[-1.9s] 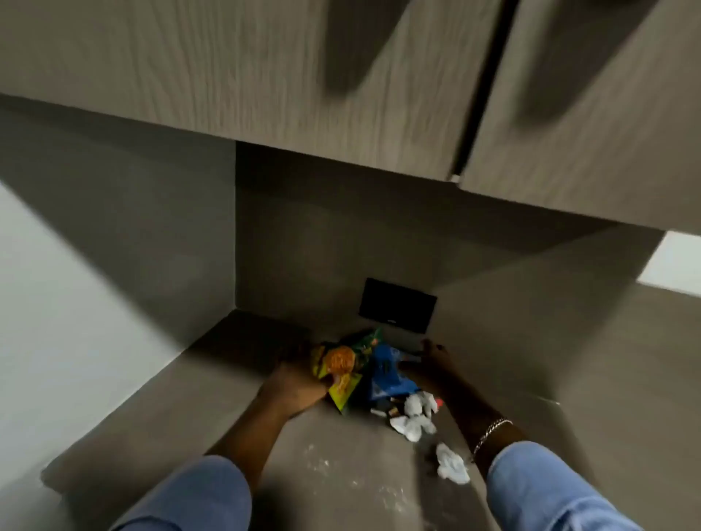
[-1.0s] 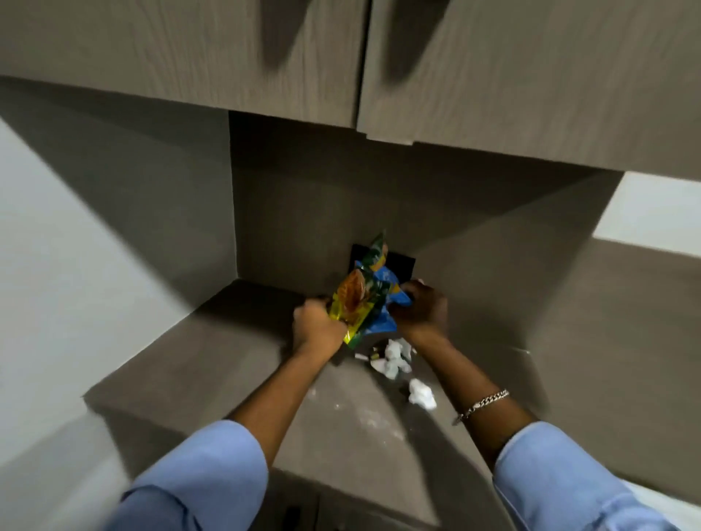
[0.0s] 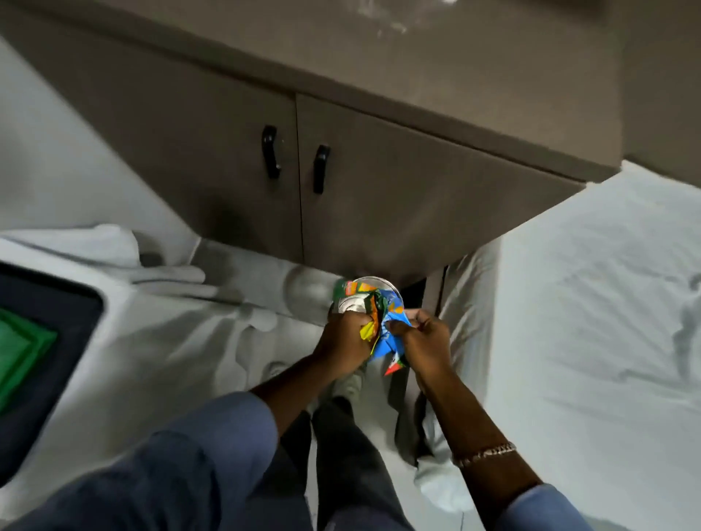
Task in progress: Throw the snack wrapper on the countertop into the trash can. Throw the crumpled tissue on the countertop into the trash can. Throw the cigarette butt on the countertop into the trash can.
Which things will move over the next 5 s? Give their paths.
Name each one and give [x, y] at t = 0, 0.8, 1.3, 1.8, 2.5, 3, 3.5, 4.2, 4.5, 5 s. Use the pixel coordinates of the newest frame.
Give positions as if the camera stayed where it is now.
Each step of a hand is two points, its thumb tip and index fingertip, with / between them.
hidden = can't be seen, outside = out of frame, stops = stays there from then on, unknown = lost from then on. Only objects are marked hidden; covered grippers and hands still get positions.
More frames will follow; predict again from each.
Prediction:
yellow-green snack wrapper: [368, 312] [360, 296] [352, 309] stops
blue snack wrapper: [390, 332] [373, 318] [365, 317] stops
small crumpled white tissue: outside outside outside outside [456, 17] [469, 58] [402, 283] hidden hidden hidden
large crumpled white tissue: outside outside outside outside outside [463, 42] [397, 280] [389, 302] stops
left hand: [375, 340]/[369, 342] [351, 318]/[354, 319] [366, 250]/[370, 233] outside outside [470, 60]/[463, 28] [397, 290]/[397, 271] [395, 220]/[407, 200] [374, 11]/outside outside
right hand: [389, 324]/[390, 320] [393, 300]/[398, 300] [427, 243]/[427, 226] outside outside [480, 48]/[483, 5] [409, 292]/[410, 270] [461, 233]/[460, 214] [473, 10]/outside outside

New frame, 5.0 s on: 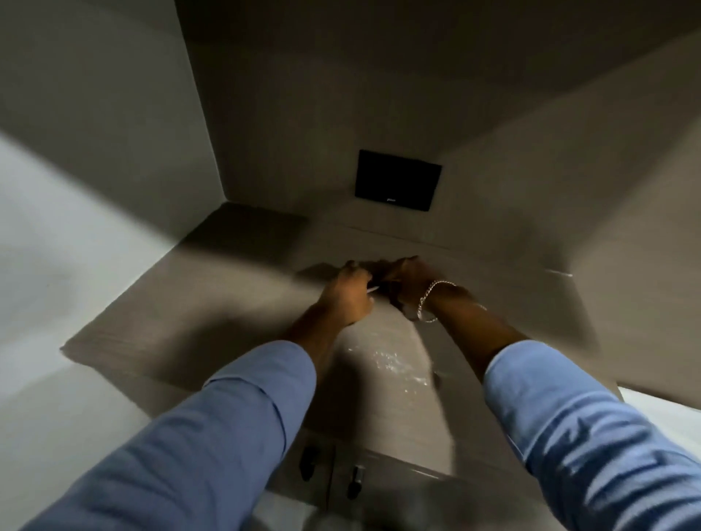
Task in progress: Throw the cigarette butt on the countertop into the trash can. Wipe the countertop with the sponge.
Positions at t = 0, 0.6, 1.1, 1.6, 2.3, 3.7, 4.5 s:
white cigarette butt: [372, 289] [402, 317] outside hidden hidden hidden hidden
brown cigarette butts: [411, 307] [429, 334] hidden hidden hidden hidden hidden
left hand: [369, 299]/[369, 280] [387, 327]/[396, 319] outside outside outside outside outside
right hand: [394, 292]/[378, 288] [435, 340]/[435, 346] outside outside outside outside outside

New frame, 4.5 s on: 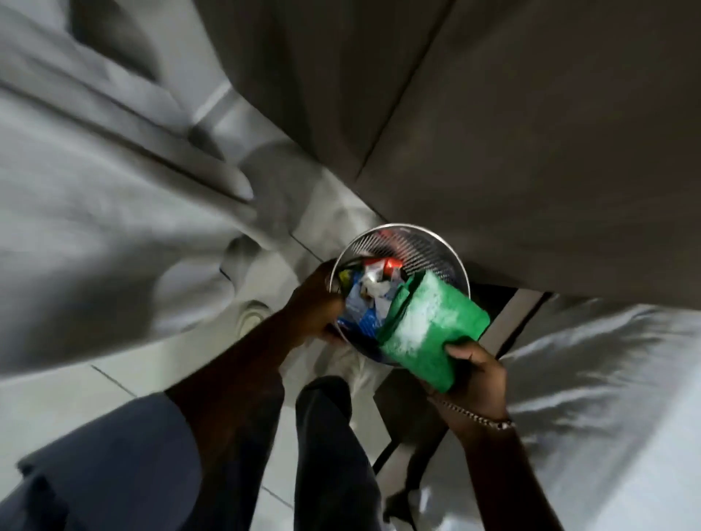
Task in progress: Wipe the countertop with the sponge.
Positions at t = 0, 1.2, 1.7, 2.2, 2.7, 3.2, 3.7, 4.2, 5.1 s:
green sponge cloth: [432, 327] hidden hidden hidden hidden [468, 337] [462, 374] [453, 318] outside
round metal mesh trash can: [399, 293] hidden hidden hidden hidden [498, 77] [455, 320] [433, 304] hidden

